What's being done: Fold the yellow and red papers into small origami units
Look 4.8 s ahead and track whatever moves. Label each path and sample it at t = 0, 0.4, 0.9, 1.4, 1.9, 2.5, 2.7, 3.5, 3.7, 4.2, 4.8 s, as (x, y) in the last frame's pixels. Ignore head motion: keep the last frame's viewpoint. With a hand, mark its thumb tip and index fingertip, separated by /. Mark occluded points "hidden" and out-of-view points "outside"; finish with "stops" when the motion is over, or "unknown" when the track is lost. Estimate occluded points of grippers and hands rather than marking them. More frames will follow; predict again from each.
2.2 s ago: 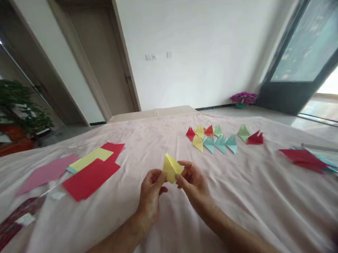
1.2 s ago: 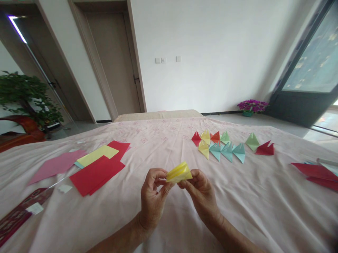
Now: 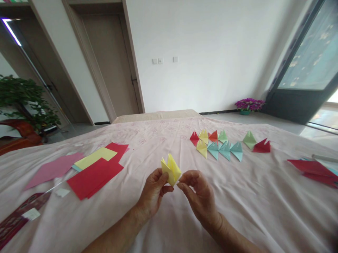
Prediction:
yellow folded origami unit: (171, 170) (175, 174) (175, 174) (176, 177) (178, 181) (178, 180) (178, 180) (175, 175) stops
left hand: (168, 173)/(170, 174) (174, 178)/(176, 176) (173, 177)/(175, 176) (174, 180)/(178, 179) (175, 181)/(180, 182) (175, 180)/(179, 180) (177, 182)/(181, 181) (175, 179)/(177, 179) (176, 180)/(177, 182) (175, 182)/(175, 186) (173, 181)/(174, 183)
right hand: (180, 184)/(184, 180) (185, 185)/(182, 174) (187, 185)/(182, 181) (186, 182)/(184, 189) (182, 191)/(180, 189) (186, 179)/(187, 190) (183, 178)/(185, 189) (185, 183)/(180, 177) (185, 183)/(180, 180) (184, 182)/(179, 176) (185, 182)/(181, 182)

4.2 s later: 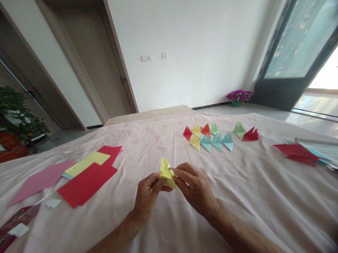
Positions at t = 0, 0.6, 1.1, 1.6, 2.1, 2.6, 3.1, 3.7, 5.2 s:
yellow folded origami unit: (167, 173) (166, 173) (166, 173) (167, 174) (168, 176) (169, 176) (169, 178) (169, 182) (172, 183)
left hand: (166, 178)/(167, 182) (165, 177)/(166, 179) (165, 178)/(166, 180) (165, 180)/(167, 181) (167, 181)/(168, 184) (167, 183)/(169, 186) (166, 184)/(166, 184) (169, 185)/(170, 191) (172, 186)/(171, 190)
right hand: (175, 177)/(169, 172) (175, 177)/(172, 177) (174, 178)/(171, 181) (174, 179)/(170, 177) (174, 182)/(172, 182) (175, 181)/(173, 178) (175, 181)/(172, 183) (175, 185)/(170, 186) (175, 176)/(176, 180)

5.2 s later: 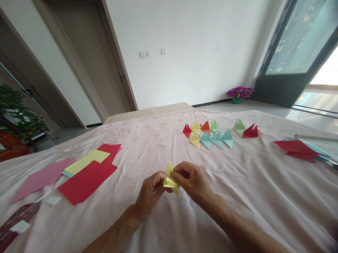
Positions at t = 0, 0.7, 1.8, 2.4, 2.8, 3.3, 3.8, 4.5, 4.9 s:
yellow folded origami unit: (171, 180) (164, 173) (163, 172) (163, 171) (166, 172) (163, 171) (162, 170) (167, 177) (167, 178)
left hand: (171, 183)/(170, 187) (166, 176)/(166, 177) (163, 177)/(163, 177) (162, 170)/(166, 170) (166, 173)/(169, 173) (164, 172)/(165, 175) (162, 173)/(158, 168) (165, 176)/(169, 175) (163, 176)/(167, 177)
right hand: (174, 173)/(175, 177) (177, 183)/(169, 180) (175, 180)/(172, 173) (172, 179)/(167, 176) (173, 179)/(170, 182) (170, 174)/(171, 179) (166, 180)/(167, 168) (169, 174)/(167, 176) (169, 175)/(171, 179)

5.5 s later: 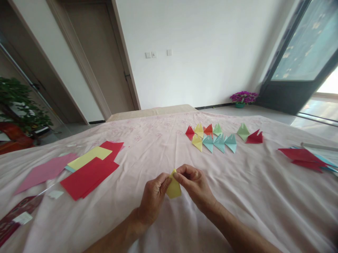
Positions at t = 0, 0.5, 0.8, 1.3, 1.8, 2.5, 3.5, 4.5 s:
yellow folded origami unit: (174, 186) (174, 189) (176, 179) (165, 167) (169, 170) (176, 167) (174, 183) (172, 175)
left hand: (170, 179)/(172, 186) (174, 181)/(170, 191) (176, 180)/(175, 186) (163, 170)/(167, 174) (166, 173)/(168, 181) (166, 178)/(164, 186) (173, 182)/(169, 190) (166, 176)/(168, 186)
right hand: (174, 174)/(176, 179) (176, 173)/(178, 180) (184, 163)/(180, 169) (168, 178)/(171, 174) (173, 173)/(172, 176) (174, 175)/(175, 178) (176, 172)/(174, 177) (180, 170)/(180, 175)

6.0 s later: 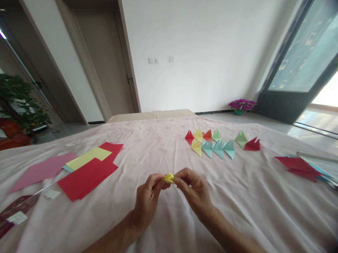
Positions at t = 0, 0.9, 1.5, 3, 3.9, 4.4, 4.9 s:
yellow folded origami unit: (169, 179) (171, 183) (172, 183) (173, 193) (177, 184) (167, 174) (169, 177)
left hand: (163, 180)/(164, 177) (166, 187)/(170, 178) (165, 186)/(172, 181) (175, 187)/(174, 191) (178, 187)/(176, 194) (166, 179)/(167, 175) (168, 184)/(167, 173)
right hand: (174, 177)/(175, 183) (174, 181)/(177, 187) (174, 180)/(173, 181) (176, 176)/(174, 184) (182, 169)/(181, 176) (169, 182)/(169, 176) (171, 181)/(170, 181)

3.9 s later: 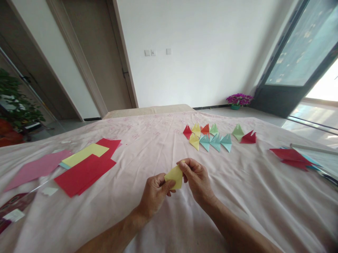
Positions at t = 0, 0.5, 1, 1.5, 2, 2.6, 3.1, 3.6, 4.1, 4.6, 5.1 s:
yellow folded origami unit: (175, 177) (166, 168) (168, 171) (167, 171) (166, 170) (165, 168) (166, 171) (164, 176) (165, 178) (163, 181) (164, 178)
left hand: (176, 180)/(174, 187) (164, 173)/(165, 169) (166, 177)/(166, 167) (157, 172)/(166, 166) (157, 172)/(166, 166) (157, 171)/(165, 163) (161, 173)/(164, 163) (163, 175)/(165, 167) (166, 177)/(161, 177) stops
right hand: (180, 163)/(179, 169) (167, 175)/(168, 170) (169, 174)/(168, 174) (168, 177)/(168, 177) (169, 179)/(167, 168) (172, 175)/(171, 166) (173, 175)/(172, 169) (173, 178)/(172, 173) (172, 176)/(172, 177) (172, 178)/(170, 181) (174, 176)/(175, 179)

